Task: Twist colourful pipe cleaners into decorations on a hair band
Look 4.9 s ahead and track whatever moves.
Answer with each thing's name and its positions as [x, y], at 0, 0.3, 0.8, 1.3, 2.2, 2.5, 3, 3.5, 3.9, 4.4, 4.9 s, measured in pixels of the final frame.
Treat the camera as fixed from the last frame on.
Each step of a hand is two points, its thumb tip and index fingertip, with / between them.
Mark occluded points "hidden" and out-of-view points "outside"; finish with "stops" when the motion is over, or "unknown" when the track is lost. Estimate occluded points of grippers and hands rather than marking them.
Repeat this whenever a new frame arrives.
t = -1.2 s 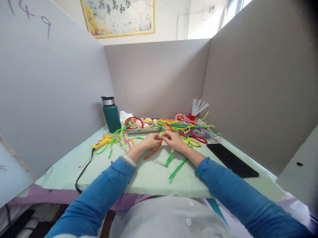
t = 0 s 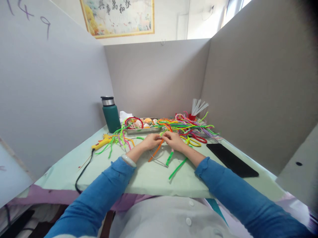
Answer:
orange pipe cleaner: [157, 151] [157, 151] [157, 151] [157, 151] [157, 151] [157, 151] [157, 149] [156, 145] [155, 129] stops
left hand: [162, 141]/[163, 141] [162, 141]/[163, 142] [162, 141]/[163, 142] [162, 142]/[163, 143] [161, 142]/[163, 144] [161, 140]/[163, 141] [162, 138]/[161, 138] [163, 137]/[160, 140] stops

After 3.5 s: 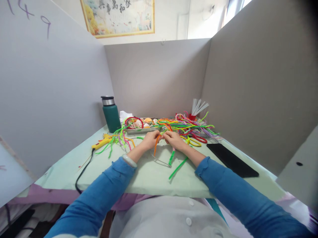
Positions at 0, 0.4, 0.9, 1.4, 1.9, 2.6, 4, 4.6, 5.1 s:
orange pipe cleaner: [156, 145] [155, 129] [153, 131] [153, 130] [151, 128] [157, 126] [159, 137] [158, 137] [158, 143]
left hand: [163, 137]/[160, 140] [163, 137]/[159, 141] [162, 137]/[157, 139] [162, 136]/[159, 140] [161, 134]/[159, 139] [161, 135]/[163, 134] [162, 138]/[162, 137] [161, 137]/[161, 138] [162, 136]/[161, 140]

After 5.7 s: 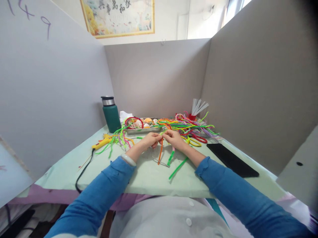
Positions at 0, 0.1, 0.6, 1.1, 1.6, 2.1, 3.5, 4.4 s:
orange pipe cleaner: [161, 151] [162, 151] [159, 149] [161, 150] [161, 149] [156, 133] [155, 129] [155, 128]

